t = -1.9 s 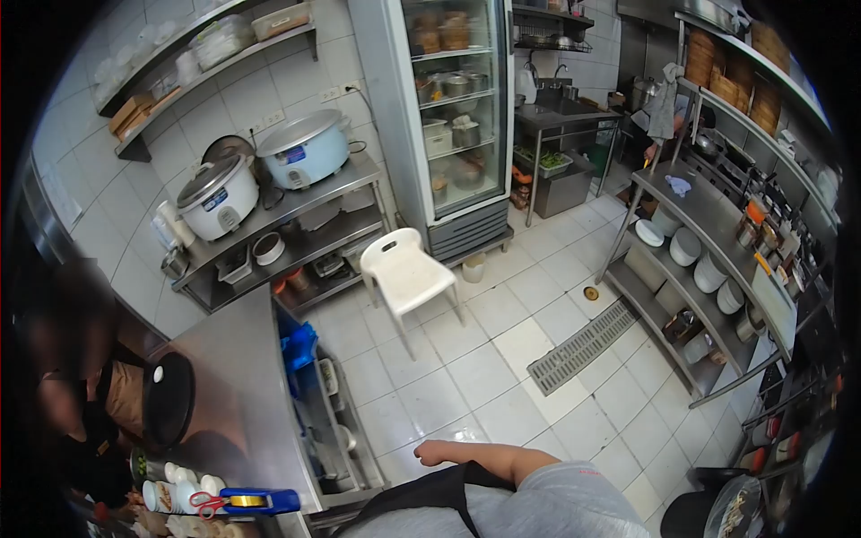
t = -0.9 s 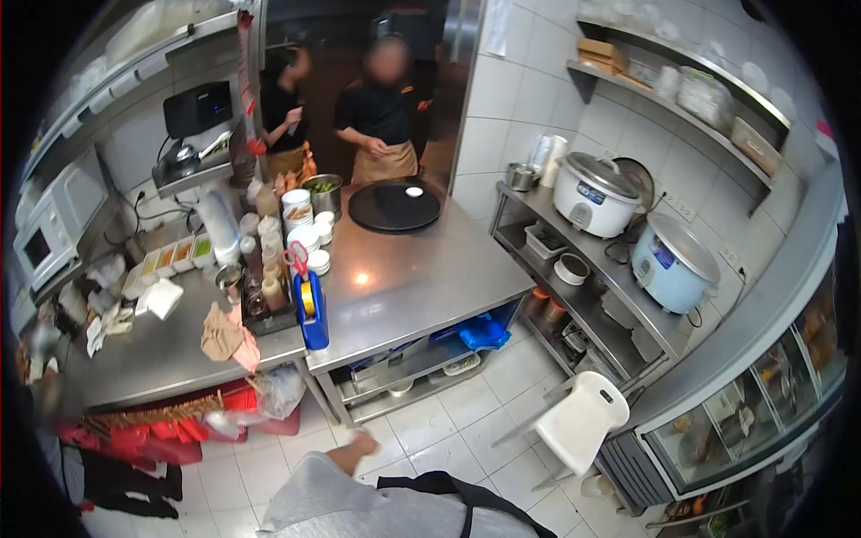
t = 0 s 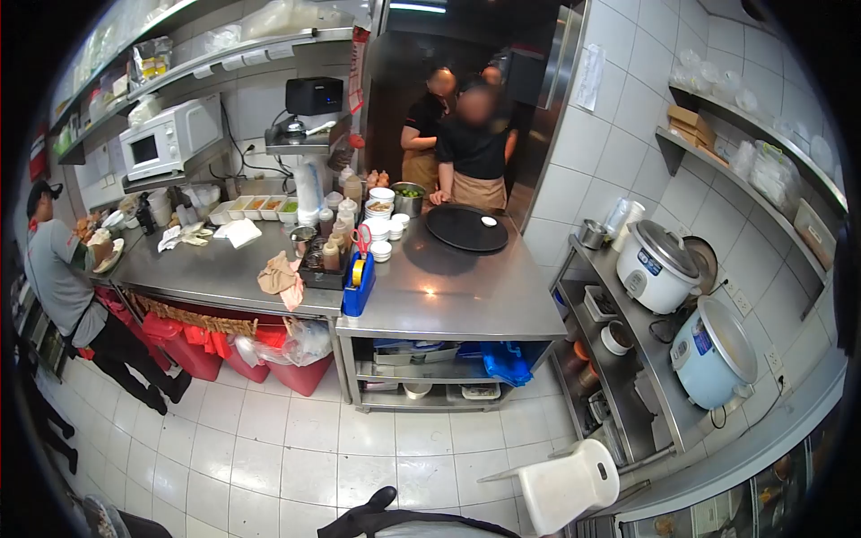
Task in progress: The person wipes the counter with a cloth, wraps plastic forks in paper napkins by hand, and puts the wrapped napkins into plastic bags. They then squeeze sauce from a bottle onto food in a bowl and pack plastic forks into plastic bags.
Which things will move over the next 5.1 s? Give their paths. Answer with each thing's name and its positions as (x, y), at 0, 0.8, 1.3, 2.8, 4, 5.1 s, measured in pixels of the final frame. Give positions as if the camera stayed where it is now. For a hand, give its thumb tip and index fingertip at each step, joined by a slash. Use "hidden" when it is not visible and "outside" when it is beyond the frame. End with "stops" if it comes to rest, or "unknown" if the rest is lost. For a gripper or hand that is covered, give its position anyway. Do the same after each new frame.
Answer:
left hand: (336, 480)/(336, 484) (296, 431)/(300, 435) (280, 415)/(282, 421) (257, 265)/(265, 252) (229, 269)/(228, 270) (198, 225)/(197, 220)
right hand: outside (389, 470)/(395, 474) (394, 484)/(402, 491) (265, 268)/(267, 254) (260, 265)/(262, 264) (257, 260)/(259, 258)

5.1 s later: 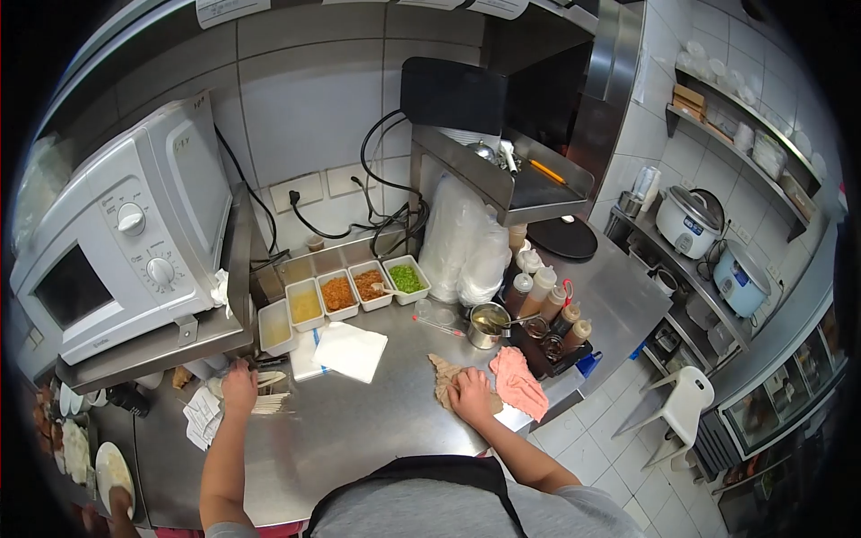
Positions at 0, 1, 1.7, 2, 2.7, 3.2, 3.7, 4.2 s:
white plastic fork: hidden (244, 348) (407, 399) (407, 404) (406, 409) (411, 408) (399, 387) (399, 384)
white plastic spoon: hidden hidden hidden hidden hidden hidden (365, 365) (394, 372)
left hand: (252, 375)/(246, 368) (254, 357)/(247, 354) (280, 385)/(281, 382) (275, 376)/(274, 372) (278, 391)/(279, 384) (284, 386)/(282, 385) (352, 388)/(350, 389) (398, 408)/(389, 406)
right hand: (451, 388)/(457, 383) (448, 385)/(455, 380) (408, 411)/(402, 416) (403, 416)/(398, 419) (403, 421)/(398, 425) (408, 419)/(402, 424) (405, 384)/(392, 389) (400, 374)/(392, 385)

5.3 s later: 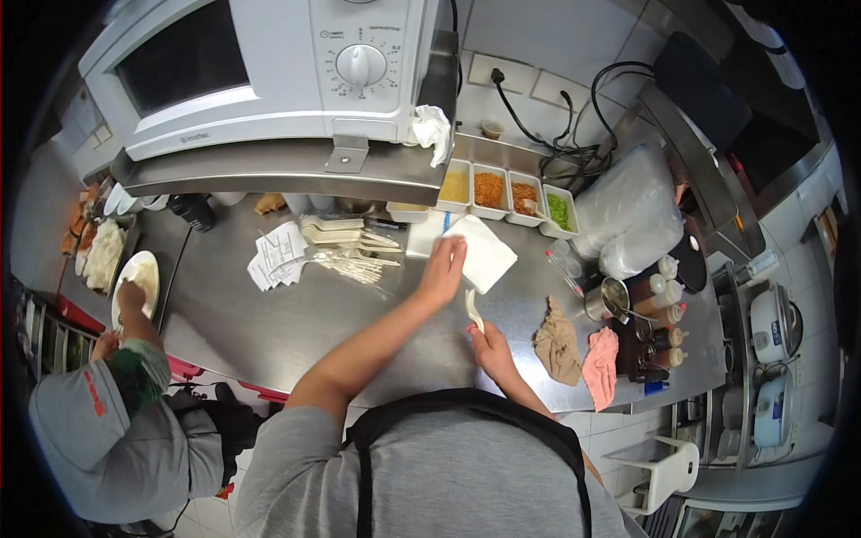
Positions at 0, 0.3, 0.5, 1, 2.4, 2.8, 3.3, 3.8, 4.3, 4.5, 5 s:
white plastic fork: (474, 312) (535, 318) (548, 317) (491, 295) hidden hidden hidden hidden hidden hidden hidden
white plastic spoon: (472, 308) (537, 314) (548, 314) (489, 291) hidden hidden hidden hidden hidden hidden hidden
stack of white paper napkins: (483, 253) (484, 259) (486, 268) (446, 293) (443, 321) (443, 321) (443, 321) (443, 321) (443, 321) (451, 312) (507, 277)
single white paper napkin: hidden hidden hidden hidden (445, 297) (438, 289) (450, 306) (435, 300) (473, 325) (524, 335) (578, 335)
left hand: (465, 248)/(460, 242) (468, 256)/(452, 235) (469, 267)/(466, 239) (454, 337)/(459, 316) (447, 304)/(444, 302) (430, 269)/(434, 258) (428, 303)/(433, 294) (426, 299)/(426, 292) (461, 308)/(460, 291) (450, 305)/(442, 281) (542, 301)/(555, 282)
right hand: (472, 331)/(469, 331) (525, 332)/(526, 331) (537, 330)/(536, 328) (493, 308)/(495, 308) (464, 287)/(461, 272) (456, 299)/(446, 281) (453, 303)/(448, 289) (453, 301)/(454, 293) (489, 338)/(477, 330) (530, 348)/(524, 338) (575, 347)/(575, 335)

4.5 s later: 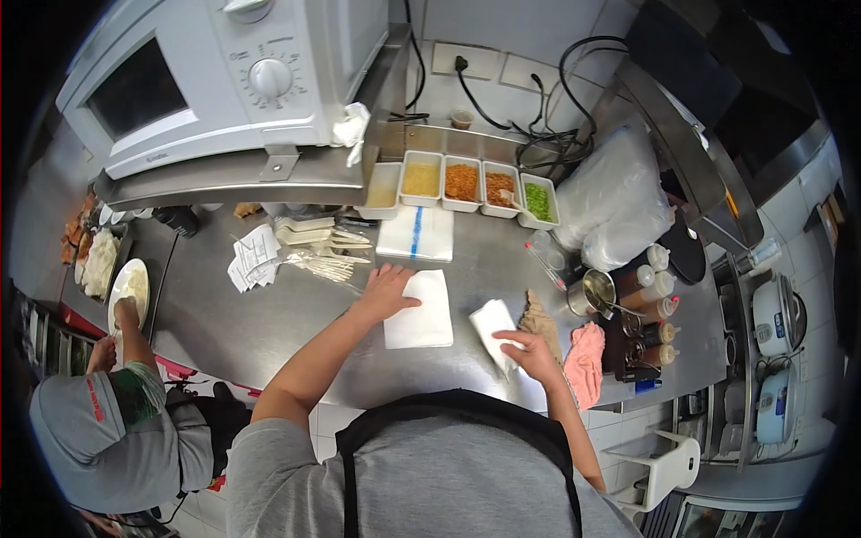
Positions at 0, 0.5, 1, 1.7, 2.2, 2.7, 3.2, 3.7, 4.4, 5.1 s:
stack of white paper napkins: (418, 309) (475, 272) stops
single white paper napkin: (495, 332) (559, 331) (560, 333) (568, 335) (566, 331) (451, 319) (429, 311) (434, 345) (527, 403) (553, 363)
pack of clear plastic bags: hidden hidden (477, 249) (424, 239) (422, 242) (421, 265) (411, 255) (410, 244) (401, 251) (401, 251)
single clear plastic bag: hidden hidden hidden hidden hidden hidden (417, 282) (424, 315) (481, 349) (401, 341)
left hand: (419, 302)/(411, 277) (517, 296)/(530, 276) (501, 268)/(502, 253) (416, 259)/(411, 225) (404, 263)/(397, 257) (430, 290)/(414, 276) (404, 237)/(394, 227) (417, 280)/(426, 264) (438, 326)/(435, 336) (467, 363)/(452, 347)
right hand: (501, 346)/(495, 335) (555, 343)/(555, 331) (558, 344)/(559, 331) (566, 344)/(568, 330) (566, 343)/(568, 328) (450, 309)/(454, 317) (429, 297)/(429, 312) (431, 332)/(433, 344) (532, 396)/(522, 396) (557, 360)/(549, 362)

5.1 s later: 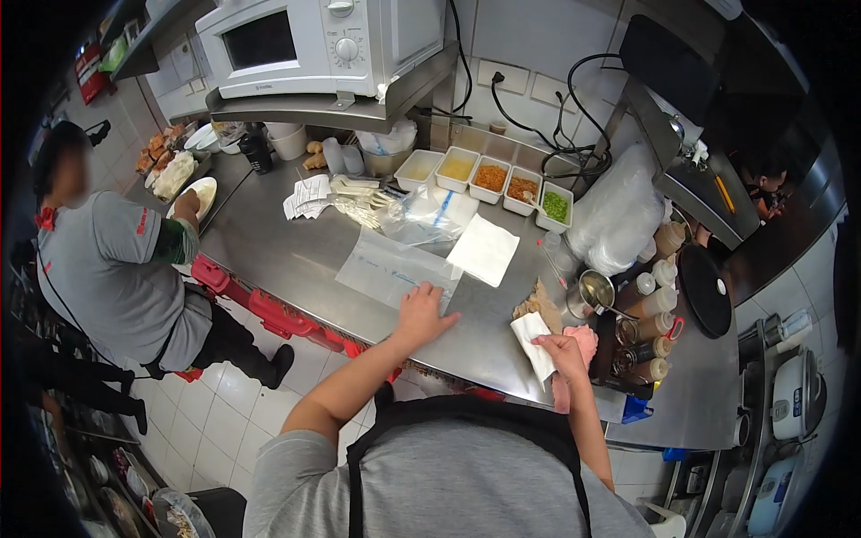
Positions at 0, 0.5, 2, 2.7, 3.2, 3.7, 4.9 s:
single white paper napkin: (534, 344) (533, 343) (459, 317) (491, 331) (452, 350) (392, 301) (375, 304)
single clear plastic bag: (397, 273) (399, 270) (405, 289) (408, 297) (410, 297) (411, 289) (383, 291)
left hand: (449, 312)/(440, 294) (433, 279)/(427, 282) (443, 314)/(424, 309) (443, 316)/(441, 310) (444, 333)/(451, 309) (459, 338)/(477, 310) (350, 264)/(361, 272)
right hand: (538, 340)/(531, 343) (536, 342)/(532, 341) (455, 314)/(456, 314) (492, 336)/(491, 319) (445, 341)/(436, 328) (420, 312)/(403, 289) (394, 294)/(394, 292)

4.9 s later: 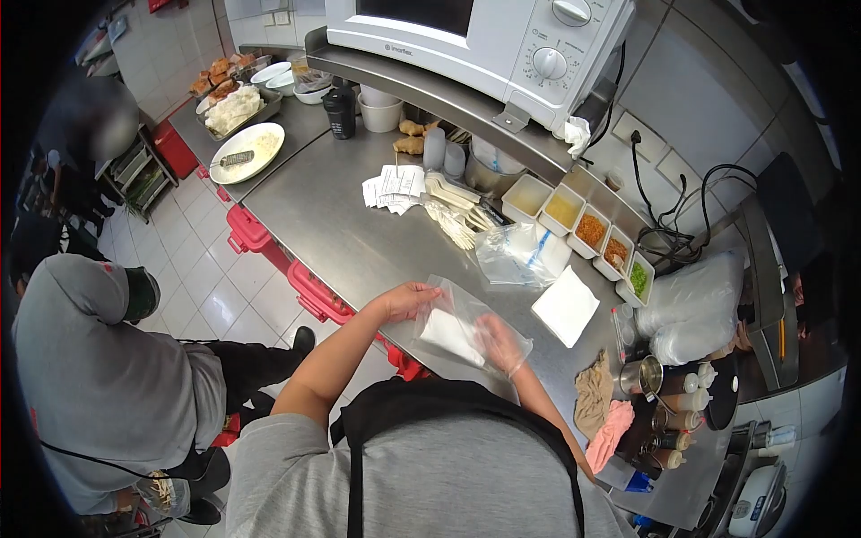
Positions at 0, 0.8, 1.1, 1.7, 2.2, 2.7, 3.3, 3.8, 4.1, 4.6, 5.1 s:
single white paper napkin: (452, 336) (474, 357) (479, 357) stops
single clear plastic bag: (467, 327) (484, 338) (488, 345) stops
left hand: (440, 290)/(448, 299) (473, 341)/(473, 307) (476, 347)/(473, 315) (504, 342)/(508, 310) (505, 342)/(510, 309) unknown
right hand: (476, 332)/(474, 328) (480, 338)/(481, 311) (537, 346)/(531, 331) (542, 342)/(546, 324) (528, 355)/(546, 334) (533, 356)/(529, 322) (539, 335)/(545, 317) (536, 329)/(537, 333) (535, 333)/(535, 331) (544, 338)/(548, 337) (534, 350)/(538, 346)

